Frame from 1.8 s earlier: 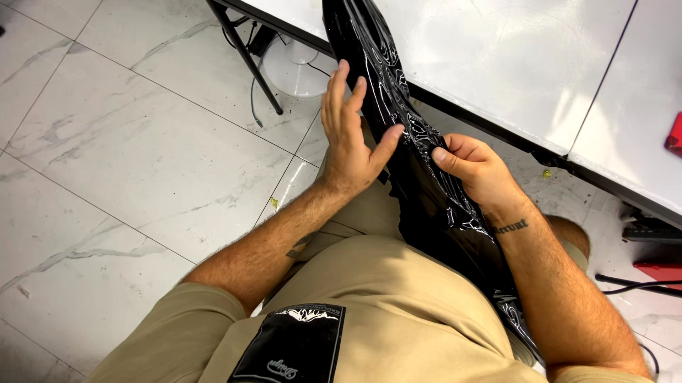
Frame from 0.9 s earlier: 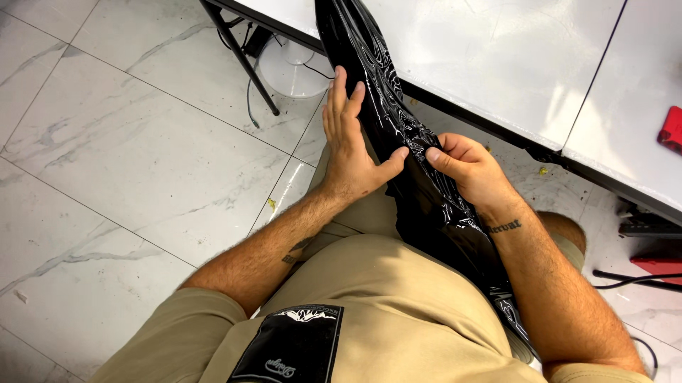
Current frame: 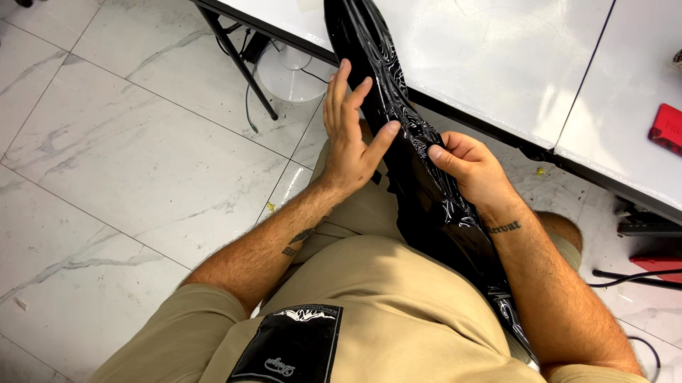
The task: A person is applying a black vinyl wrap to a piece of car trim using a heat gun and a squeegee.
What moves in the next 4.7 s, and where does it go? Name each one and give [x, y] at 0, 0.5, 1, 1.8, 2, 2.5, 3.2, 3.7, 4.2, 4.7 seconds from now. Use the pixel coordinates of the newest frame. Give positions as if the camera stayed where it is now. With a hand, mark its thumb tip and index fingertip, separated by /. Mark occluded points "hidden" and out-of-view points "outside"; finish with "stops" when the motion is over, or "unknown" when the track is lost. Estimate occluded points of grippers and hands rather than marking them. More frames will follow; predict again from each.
car trim covered in glossy black vinyl: [411, 155] [416, 155] [412, 155] [463, 144] [458, 137] [445, 139] [428, 136] [418, 138] [414, 137] [473, 128]
left hand: [401, 130]/[368, 81] [399, 121]/[375, 79] [407, 137]/[377, 85] [413, 149]/[421, 100] [434, 164]/[455, 120] [449, 181]/[461, 154] [449, 187]/[461, 162] [442, 193]/[456, 165] [442, 195]/[452, 164] [443, 175]/[454, 134]
right hand: [431, 150]/[431, 157] [437, 148]/[435, 153] [434, 153]/[437, 160] [495, 142]/[489, 149] [494, 146]/[490, 155] [482, 180]/[484, 184] [468, 173]/[473, 183] [462, 198]/[464, 187] [483, 179]/[487, 171] [537, 216]/[551, 201]

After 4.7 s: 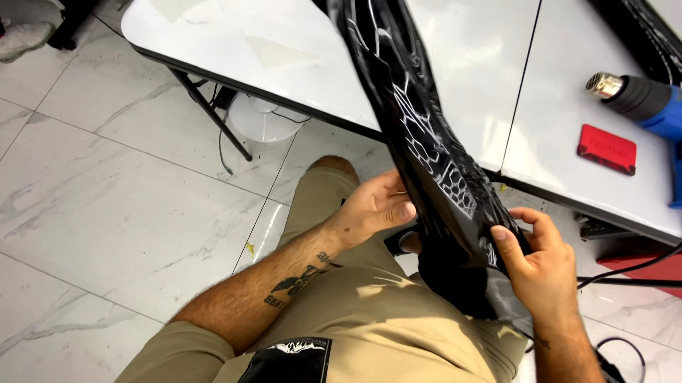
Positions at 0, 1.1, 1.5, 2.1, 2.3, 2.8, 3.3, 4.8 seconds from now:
car trim covered in glossy black vinyl: [432, 160] [429, 166] [433, 175] [440, 165] [437, 154] [422, 147] [422, 155] [411, 148]
left hand: [409, 204]/[415, 166] [341, 84]/[340, 99] [388, 147]/[386, 105] [407, 158]/[416, 112] [406, 167]/[412, 148] [398, 172]/[402, 155] [399, 169]/[401, 165] [395, 166]/[393, 132]
right hand: [498, 232]/[508, 218] [503, 260]/[523, 245] [497, 249]/[513, 231] [498, 240]/[502, 187] [460, 215]/[446, 160] [452, 178]/[443, 167] [465, 167]/[449, 126] [427, 193]/[493, 72]

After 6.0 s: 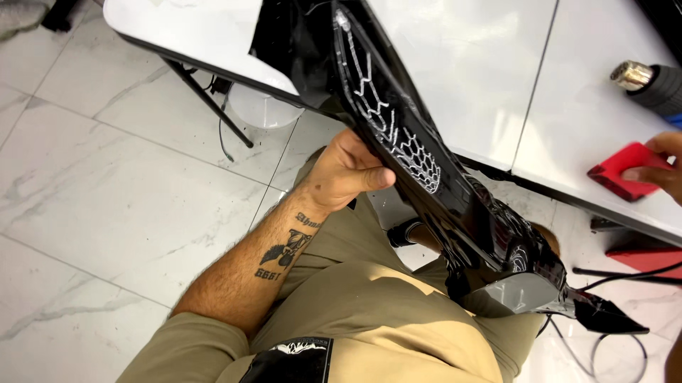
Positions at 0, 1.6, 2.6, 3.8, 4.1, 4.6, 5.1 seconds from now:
car trim covered in glossy black vinyl: [432, 176] [442, 164] [444, 171] [444, 175] [439, 174] [456, 181] [462, 185]
red squeegee: [629, 171] outside [465, 113] hidden hidden hidden [543, 116]
left hand: [398, 179]/[405, 163] [432, 208]/[434, 181] [435, 226]/[438, 192] [434, 235]/[442, 205] [436, 239]/[441, 206] [454, 255]/[460, 222] [454, 259]/[463, 226]
right hand: [621, 173]/[643, 158] outside [508, 111]/[464, 91] [425, 121]/[414, 119] [435, 148]/[428, 127] [432, 113]/[477, 143] [507, 32]/[586, 106]

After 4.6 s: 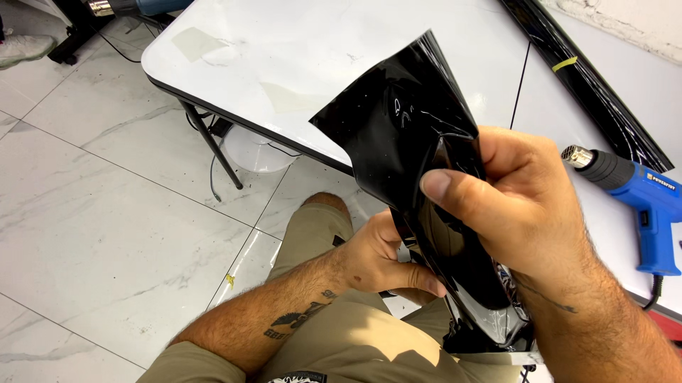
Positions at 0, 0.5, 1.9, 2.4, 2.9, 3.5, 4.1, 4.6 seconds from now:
car trim covered in glossy black vinyl: [448, 229] [454, 231] [456, 247] [468, 251] [466, 246] [452, 216] [493, 195] [518, 164]
left hand: [445, 291]/[450, 263] [445, 294]/[452, 266] [438, 315]/[442, 297] [444, 299]/[448, 280] [440, 296]/[452, 268] [440, 265]/[449, 233] [423, 206]/[390, 228] [394, 128]/[422, 54]
right hand: [433, 177]/[465, 201] [487, 134]/[536, 182] [489, 163]/[467, 191] [498, 100]/[489, 126] [459, 143]/[473, 150] [470, 215]/[436, 188] [513, 231]/[507, 199] [681, 16]/[595, 34]

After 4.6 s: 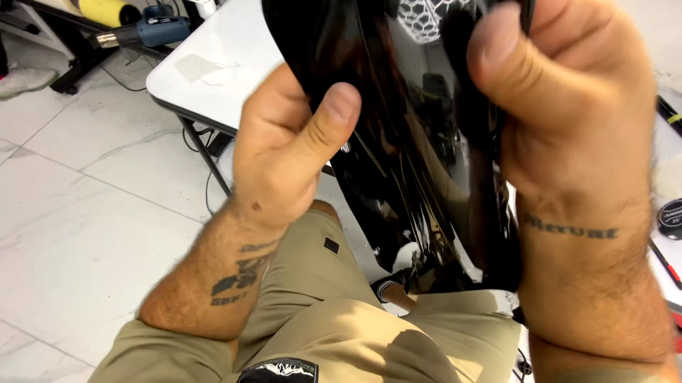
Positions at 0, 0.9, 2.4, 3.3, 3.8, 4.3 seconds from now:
car trim covered in glossy black vinyl: [426, 117] [421, 156] [342, 171] [403, 153] [441, 192] [458, 164]
left hand: [345, 98]/[361, 51] [389, 163]/[401, 145] [304, 120]/[307, 109] [388, 180]/[386, 127] [394, 233]/[404, 223] [381, 227]/[399, 133]
right hand: [479, 18]/[457, 32] [459, 185]/[441, 182] [366, 207]/[358, 189] [446, 179]/[420, 193] [511, 182]/[469, 146] [489, 182]/[467, 145]

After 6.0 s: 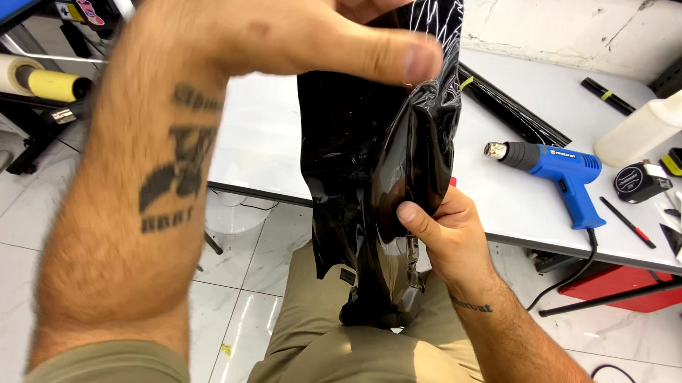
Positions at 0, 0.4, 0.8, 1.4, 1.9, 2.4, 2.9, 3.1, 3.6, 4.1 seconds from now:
car trim covered in glossy black vinyl: [389, 176] [394, 191] [390, 186] [380, 185] [370, 170] [285, 183] [190, 249] [191, 248] [207, 240] [213, 249]
left hand: [422, 58]/[371, 36] [437, 58]/[394, 53] [420, 50]/[369, 36] [392, 3]/[358, 14] [351, 320]/[352, 255] [331, 272]/[325, 255] [281, 312]/[273, 281] [273, 307]/[265, 271] [260, 300]/[260, 264] [223, 283]/[233, 244]
right hand: [403, 209]/[398, 198] [408, 223]/[413, 237] [402, 220]/[397, 211] [397, 206]/[390, 195] [388, 177]/[385, 168] [339, 133]/[314, 133] [319, 243]/[315, 252] [310, 239]/[310, 247] [310, 227]/[312, 234] [302, 249]/[299, 249]

